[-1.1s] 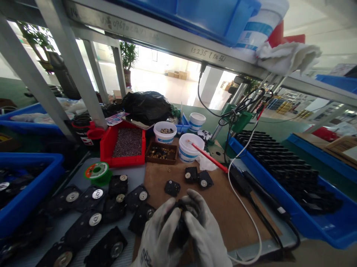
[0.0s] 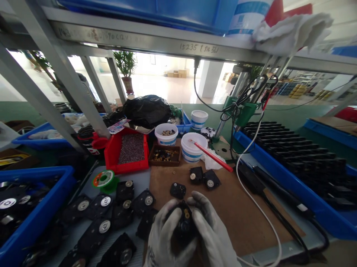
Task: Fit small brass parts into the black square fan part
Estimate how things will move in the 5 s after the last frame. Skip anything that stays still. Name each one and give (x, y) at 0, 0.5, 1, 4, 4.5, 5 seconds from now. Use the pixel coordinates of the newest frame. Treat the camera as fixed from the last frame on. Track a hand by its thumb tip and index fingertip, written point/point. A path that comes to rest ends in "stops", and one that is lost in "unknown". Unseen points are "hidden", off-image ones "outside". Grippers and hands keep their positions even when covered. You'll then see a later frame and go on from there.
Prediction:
black square fan part: (184, 224) (182, 220) (182, 219) hidden hidden (176, 224)
left hand: (185, 228)/(177, 213) (182, 229)/(182, 233) (181, 227)/(185, 226) unknown
right hand: (196, 207)/(193, 195) (195, 205)/(193, 193) (194, 204)/(192, 195) (171, 157)/(172, 152) (156, 161)/(155, 164) (178, 196)/(171, 199)

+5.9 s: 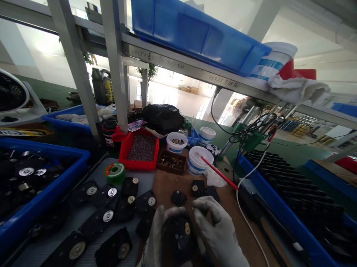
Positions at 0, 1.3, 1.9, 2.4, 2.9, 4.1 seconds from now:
black square fan part: (179, 237) (179, 225) (182, 229) (177, 227) (179, 225) (181, 221)
small brass part: (194, 210) (192, 218) hidden hidden hidden hidden
left hand: (182, 259)/(159, 209) (180, 232)/(167, 205) (182, 236)/(174, 215) (182, 235)/(167, 207) (180, 233)/(171, 205) (179, 231)/(179, 218)
right hand: (195, 208)/(191, 209) (198, 218)/(195, 220) (190, 218)/(190, 225) (188, 221)/(183, 213) unknown

